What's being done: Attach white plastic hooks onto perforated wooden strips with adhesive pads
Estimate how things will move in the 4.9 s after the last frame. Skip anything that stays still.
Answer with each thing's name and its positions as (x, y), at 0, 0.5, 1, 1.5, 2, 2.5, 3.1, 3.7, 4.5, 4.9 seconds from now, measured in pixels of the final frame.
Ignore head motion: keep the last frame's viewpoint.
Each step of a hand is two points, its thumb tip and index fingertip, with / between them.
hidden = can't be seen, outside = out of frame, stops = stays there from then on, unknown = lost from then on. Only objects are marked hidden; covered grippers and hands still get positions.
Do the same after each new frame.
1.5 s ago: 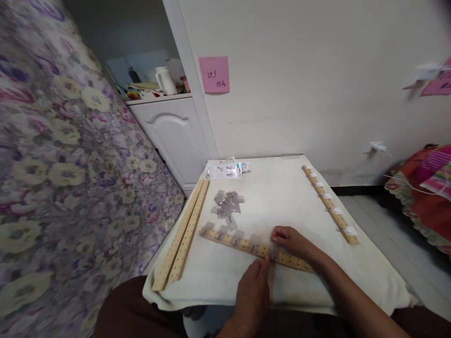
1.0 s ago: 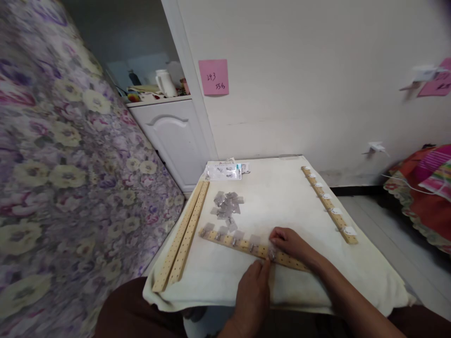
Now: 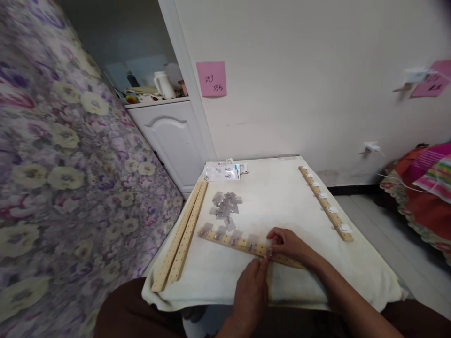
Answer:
clear adhesive hook: hidden hidden hidden hidden hidden (228, 207) (253, 226) (288, 251) stops
left hand: (260, 282)/(268, 257) (260, 282)/(268, 256) (258, 283)/(267, 257) (251, 261)/(258, 255) (224, 219)/(226, 220) (225, 213)/(228, 215) (267, 239)/(270, 244) (281, 258)/(281, 264) (286, 287)/(292, 284) (284, 284)/(290, 265)
right hand: (273, 250)/(269, 242) (272, 251)/(269, 241) (274, 247)/(272, 239) (280, 240)/(280, 239) (279, 240)/(279, 239) (281, 237)/(280, 236) (286, 244)/(283, 241) (290, 245)/(287, 239) (292, 244)/(289, 246) (291, 244)/(288, 246)

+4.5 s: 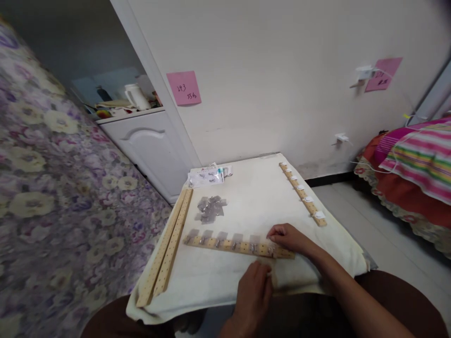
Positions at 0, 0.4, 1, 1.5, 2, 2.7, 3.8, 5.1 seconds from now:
left hand: (268, 280)/(273, 277) (266, 278)/(271, 259) stops
right hand: (272, 239)/(269, 241) (272, 239)/(269, 241) (272, 239)/(269, 241) (272, 240)/(269, 242) (272, 240)/(270, 242) (272, 245)/(269, 242) (272, 243)/(269, 242) (273, 250)/(269, 240)

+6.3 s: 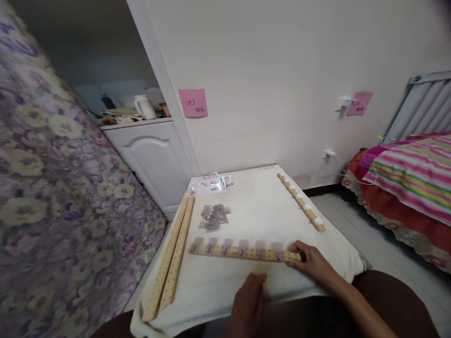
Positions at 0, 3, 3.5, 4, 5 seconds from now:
perforated wooden strip: (245, 253) (282, 199) (282, 201) (284, 206) (284, 206)
right hand: (291, 262)/(293, 258) (291, 226)/(298, 224) (298, 230)/(299, 231) (302, 237)/(307, 233) (301, 241)/(303, 239)

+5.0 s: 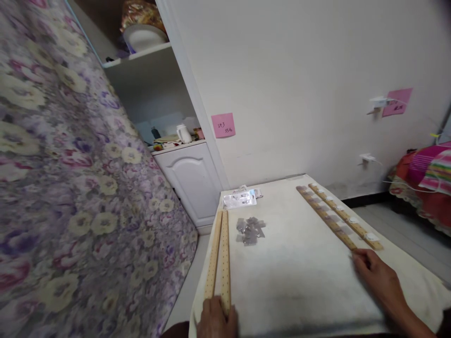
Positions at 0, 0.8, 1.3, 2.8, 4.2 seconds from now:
perforated wooden strip: (225, 261) (275, 274) (309, 284) (297, 281) (300, 284)
right hand: (355, 256)/(356, 255) (355, 255)/(353, 253) (366, 264)/(358, 255) (371, 280)/(365, 268) (258, 237)/(257, 239)

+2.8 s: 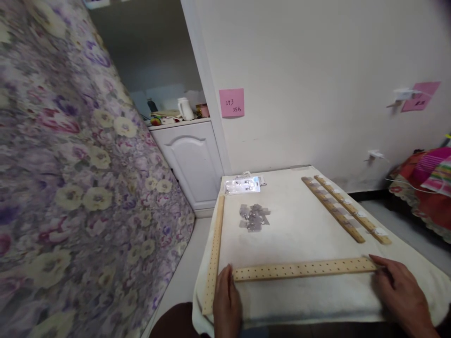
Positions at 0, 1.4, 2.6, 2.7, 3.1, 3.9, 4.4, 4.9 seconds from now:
clear adhesive hook: hidden (261, 222) (256, 285) (257, 285) (250, 283) (246, 274) (245, 266) (244, 265)
left hand: (230, 282)/(230, 268) (233, 289)/(237, 278) (254, 283)/(251, 282) (256, 284)/(253, 285) (255, 291)/(248, 284) (238, 286)/(238, 274) (239, 278)/(239, 267) (243, 280)/(243, 273)
right hand: (378, 271)/(371, 259) (263, 223)/(262, 225) (265, 288)/(261, 291) (263, 283)/(260, 282) (257, 275)/(251, 273) (247, 264)/(244, 263) (248, 256)/(245, 255) (249, 257)/(245, 256)

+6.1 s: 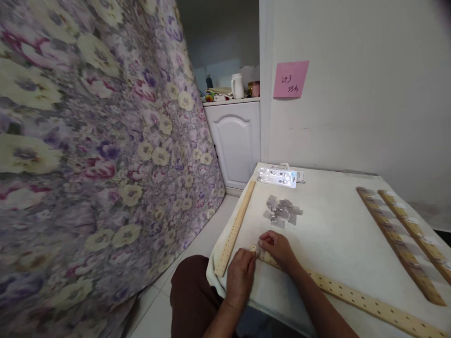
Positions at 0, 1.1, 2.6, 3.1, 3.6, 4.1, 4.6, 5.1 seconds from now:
clear adhesive hook: hidden hidden hidden hidden (277, 220) (277, 223) (278, 235) (274, 251)
right hand: (261, 243)/(261, 241) (259, 248)/(260, 241) (260, 247)/(260, 240) (267, 238)/(265, 239) (282, 227)/(280, 218) (281, 229)/(281, 223) (289, 236)/(283, 225) (282, 247)/(272, 243)

